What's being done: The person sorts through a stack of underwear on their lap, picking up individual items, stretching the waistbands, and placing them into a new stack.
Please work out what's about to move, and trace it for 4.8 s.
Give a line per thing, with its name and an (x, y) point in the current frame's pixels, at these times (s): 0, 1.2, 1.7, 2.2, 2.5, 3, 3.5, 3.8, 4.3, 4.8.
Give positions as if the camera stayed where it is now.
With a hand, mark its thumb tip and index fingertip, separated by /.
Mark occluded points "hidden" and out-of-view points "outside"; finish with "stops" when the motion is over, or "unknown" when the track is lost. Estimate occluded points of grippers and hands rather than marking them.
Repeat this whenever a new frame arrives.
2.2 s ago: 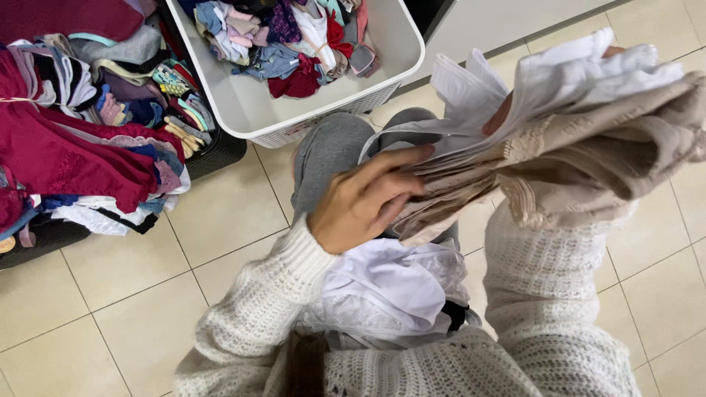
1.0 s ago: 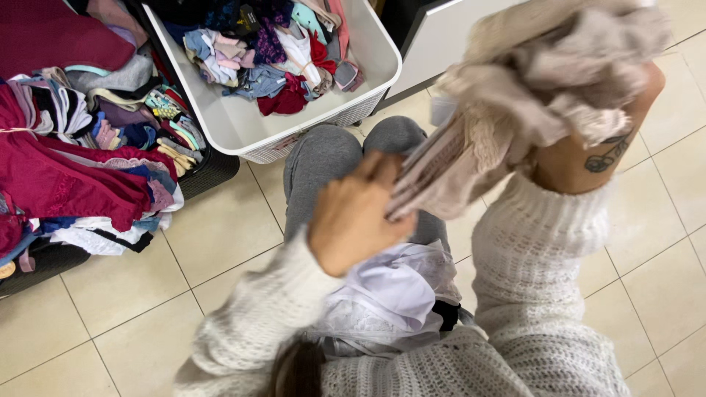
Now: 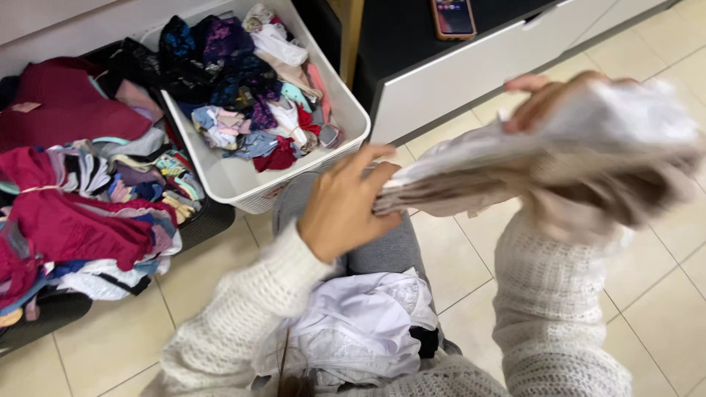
stack of beige and white underwear: (529, 160) (598, 174) (506, 162) (380, 200) (320, 232) (344, 221) (336, 232) (354, 231) (357, 233) (363, 227)
left hand: (397, 220)/(395, 188) (433, 241)/(435, 190) (398, 211)/(403, 147) (398, 298)/(371, 257) (366, 297)/(344, 283) (268, 209)/(243, 217) (258, 227)/(238, 211) (317, 197)/(316, 176) (403, 196)/(406, 188) (412, 195)/(411, 190)
right hand: (536, 191)/(549, 88) (670, 139)/(629, 119) (587, 138)/(580, 117) (383, 161)/(349, 139) (255, 235)/(239, 221) (413, 176)/(421, 176) (414, 253)/(422, 249) (423, 227)/(427, 223) (413, 245)/(410, 245) (426, 221)/(427, 233)

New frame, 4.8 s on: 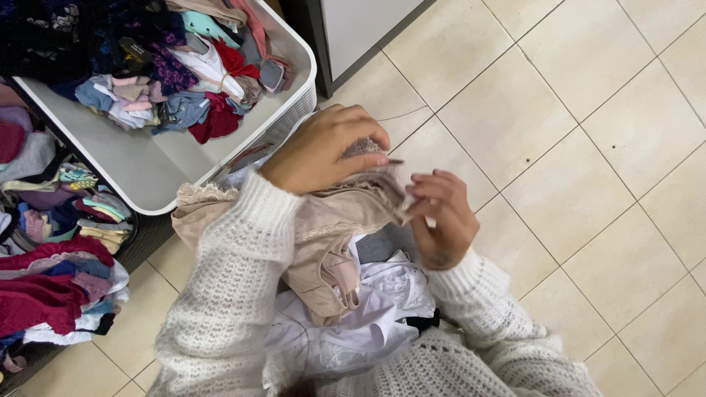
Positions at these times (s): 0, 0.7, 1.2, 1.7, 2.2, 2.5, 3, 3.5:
stack of beige and white underwear: (325, 226) (336, 247) (310, 218) (284, 244) (327, 288) (316, 303) (318, 222) (298, 240)
left hand: (382, 169)/(380, 159) (318, 278)/(342, 219) (260, 237)/(223, 231) (227, 242)/(219, 203) (266, 277)/(276, 242) (203, 323)/(208, 308) (222, 207)/(222, 194) (212, 233)/(191, 226)
right hand: (405, 199)/(409, 215) (399, 297)/(391, 292) (381, 159)/(381, 150) (372, 299)/(369, 298) (408, 350)/(425, 340) (464, 316)/(451, 294) (415, 187)/(416, 173) (409, 250)/(418, 239)

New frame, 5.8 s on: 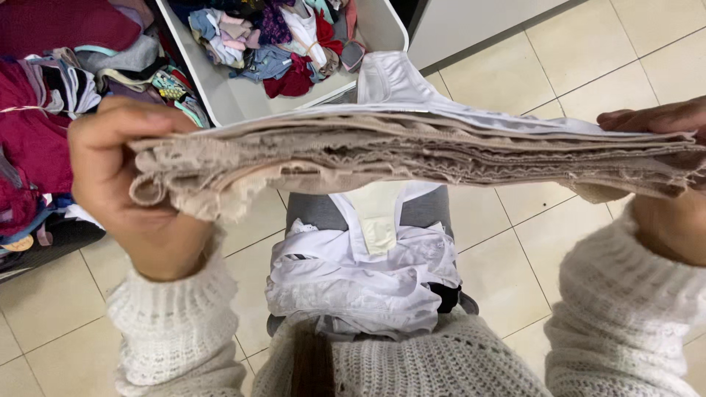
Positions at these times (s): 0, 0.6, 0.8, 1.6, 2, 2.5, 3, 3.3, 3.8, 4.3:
stack of beige and white underwear: (408, 154) (374, 171) (376, 162) (383, 165) (381, 171) (387, 192) (378, 158) (379, 173) stops
left hand: (226, 148)/(166, 131) (285, 172)/(280, 133) (287, 162)/(284, 131) (291, 167)/(283, 142) (306, 174)/(300, 146) (298, 203)/(293, 172) (305, 149)/(298, 123) (300, 174)/(288, 161) (311, 167)/(297, 149) (301, 161)/(287, 146)
right hand: (620, 185)/(667, 133) (463, 142)/(462, 114) (468, 133)/(460, 113) (477, 155)/(472, 131) (475, 164)/(473, 125) (504, 198)/(496, 177) (459, 138)/(455, 115) (479, 168)/(485, 156) (495, 189)/(491, 178) (502, 197)/(495, 190)

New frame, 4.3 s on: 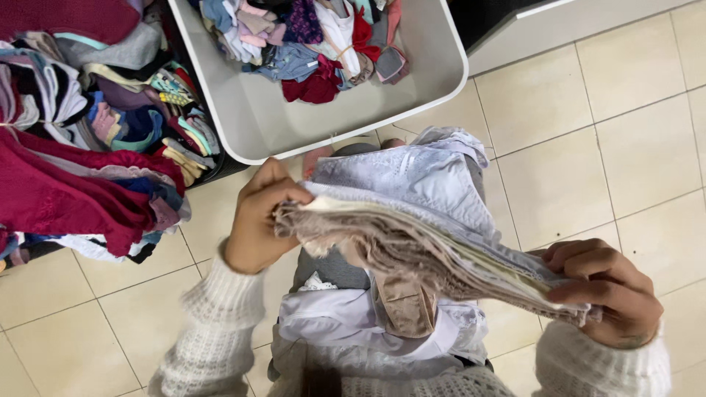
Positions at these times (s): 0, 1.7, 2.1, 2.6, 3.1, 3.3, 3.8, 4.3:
stack of beige and white underwear: (417, 254) outside (399, 264) (397, 306) (420, 326) (435, 309) (451, 334) (507, 337)
left hand: (327, 227)/(311, 207) outside (310, 237)/(312, 192) (321, 258)/(321, 228) (327, 266)/(340, 252) (325, 276)/(337, 246) (271, 339)/(283, 334) (303, 321)/(318, 296)
right hand: (562, 312)/(552, 296) outside (488, 260)/(497, 238) (524, 394)/(501, 355) outside/(527, 379) (568, 377)/(567, 336) (596, 348)/(639, 322) (672, 358)/outside

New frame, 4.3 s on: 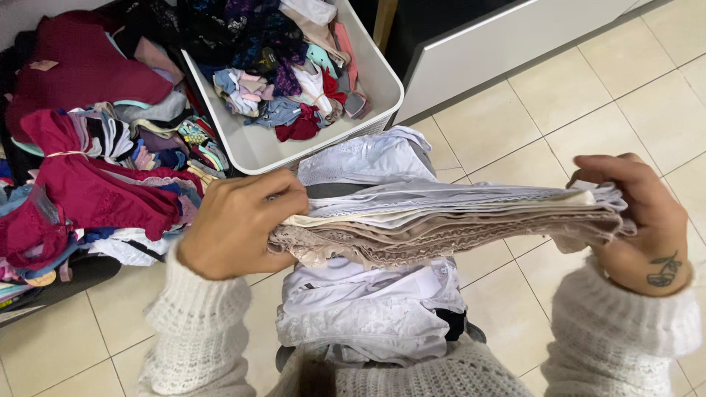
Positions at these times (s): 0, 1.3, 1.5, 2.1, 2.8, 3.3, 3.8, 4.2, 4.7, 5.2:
stack of beige and white underwear: (436, 226) (374, 225) (377, 234) (377, 261) (373, 259) (373, 264) (370, 257) (377, 269) (421, 299) (508, 289)
pale blue lace underwear: (370, 158) (370, 158) (370, 158) (374, 157) (405, 211) (399, 205) (392, 197) stops
left hand: (294, 248)/(300, 216) (292, 214)/(284, 187) (300, 225)/(289, 184) (405, 172)/(407, 181) (404, 229)/(406, 179) (418, 159)/(412, 162) (393, 234)/(402, 204) (372, 304)/(389, 245) (333, 296)/(336, 263) (386, 341)/(391, 304)
right hand: (555, 222)/(576, 171) (452, 216)/(455, 186) (468, 249)/(465, 212) (427, 316)/(405, 308) (416, 321)/(396, 315) (419, 320)/(395, 316) (451, 308)/(412, 299) (471, 314)/(426, 288) outside/(526, 349) unknown

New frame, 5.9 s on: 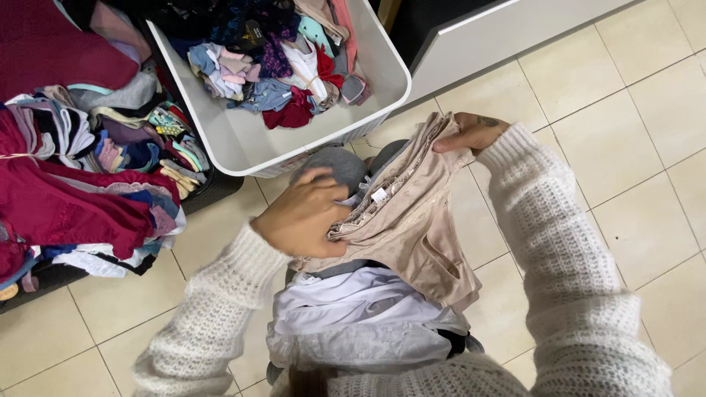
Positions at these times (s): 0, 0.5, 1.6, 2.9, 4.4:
stack of beige and white underwear: (406, 210) (427, 222) (407, 189) (371, 195) (376, 199)
pale blue lace underwear: (408, 197) (420, 195) (383, 118) hidden hidden
left hand: (343, 251)/(335, 231) (353, 275)/(339, 242) (255, 245)/(291, 167) (375, 282)/(370, 271) (384, 303)/(373, 303)
right hand: (423, 155)/(415, 142) (498, 210)/(487, 167) (542, 151)/(566, 92) (464, 153)/(475, 159) (398, 274)/(398, 252)

